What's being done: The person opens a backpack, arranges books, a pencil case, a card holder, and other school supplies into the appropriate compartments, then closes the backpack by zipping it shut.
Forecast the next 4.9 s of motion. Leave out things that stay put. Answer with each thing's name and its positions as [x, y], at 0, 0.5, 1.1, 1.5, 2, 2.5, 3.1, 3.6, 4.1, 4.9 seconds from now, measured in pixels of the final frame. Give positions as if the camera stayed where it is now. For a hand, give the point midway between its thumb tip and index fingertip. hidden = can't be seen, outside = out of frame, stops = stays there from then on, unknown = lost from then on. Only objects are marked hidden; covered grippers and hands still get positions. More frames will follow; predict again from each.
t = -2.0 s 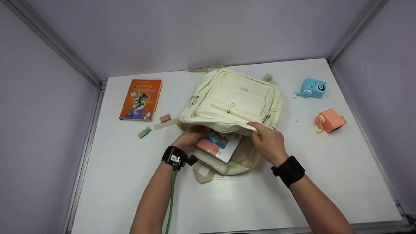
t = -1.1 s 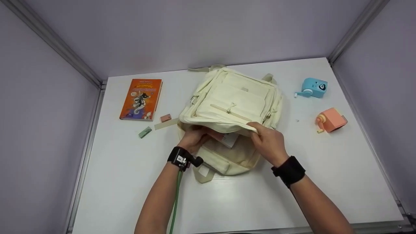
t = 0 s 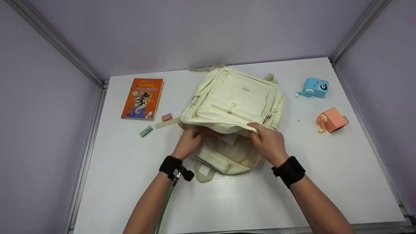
orange book with cartoon cover: [142, 99] [142, 99] [142, 98] [145, 103] [150, 113] [152, 116] [152, 116] [152, 116] [153, 118] [151, 144]
green eraser: [146, 131] hidden hidden hidden [144, 138] [153, 142] stops
left hand: [204, 130] [162, 119] [158, 119] [161, 124] [167, 135] [143, 129] [143, 133] [139, 127] [136, 127] [133, 152]

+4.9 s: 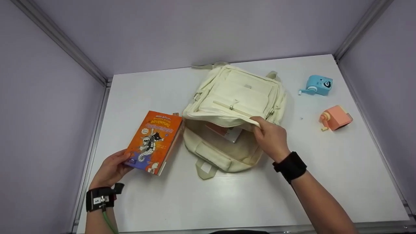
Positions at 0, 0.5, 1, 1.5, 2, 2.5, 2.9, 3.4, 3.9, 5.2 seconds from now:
orange book with cartoon cover: [153, 142] [181, 148] [213, 140] [222, 136] [223, 135] [227, 134] [225, 135] hidden hidden hidden
left hand: [136, 150] [161, 148] [196, 136] [206, 126] [211, 127] [209, 123] [205, 127] [195, 126] [211, 143] [217, 152]
right hand: [251, 122] [251, 120] [250, 121] [251, 121] [251, 121] [251, 123] [250, 125] [245, 137] [241, 149] [251, 148]

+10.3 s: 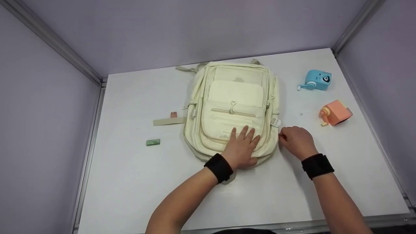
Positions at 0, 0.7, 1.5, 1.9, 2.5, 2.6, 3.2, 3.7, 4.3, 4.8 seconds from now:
right hand: [280, 137] [278, 151] [271, 154] [278, 144] [273, 151] [269, 152] [256, 155] [244, 155] [245, 155] [251, 155]

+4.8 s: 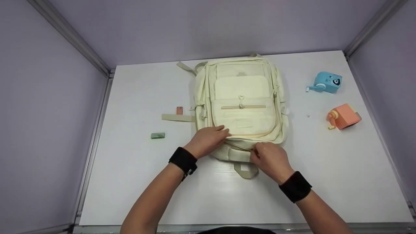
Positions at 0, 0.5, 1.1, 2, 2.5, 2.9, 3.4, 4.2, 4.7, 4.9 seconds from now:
left hand: [228, 135] [229, 135] [230, 136] [223, 147] [221, 146] [220, 149] [214, 145] [204, 143] [203, 142] [199, 139]
right hand: [256, 154] [248, 152] [226, 146] [225, 151] [228, 141] [230, 141] [230, 140] [222, 141] [213, 141] [213, 141]

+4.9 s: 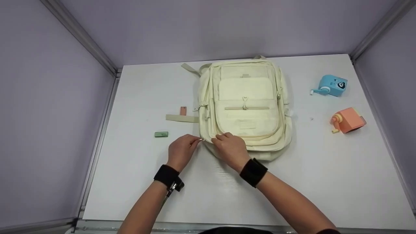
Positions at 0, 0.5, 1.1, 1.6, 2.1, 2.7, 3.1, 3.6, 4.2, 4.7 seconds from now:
left hand: [202, 139] [199, 131] [197, 119] [198, 111] [197, 111] [203, 103] [234, 113] [249, 128] [252, 133] unknown
right hand: [215, 141] [215, 141] [214, 140] [215, 141] [215, 141] [214, 141] [225, 143] [270, 129] [271, 130] [275, 115]

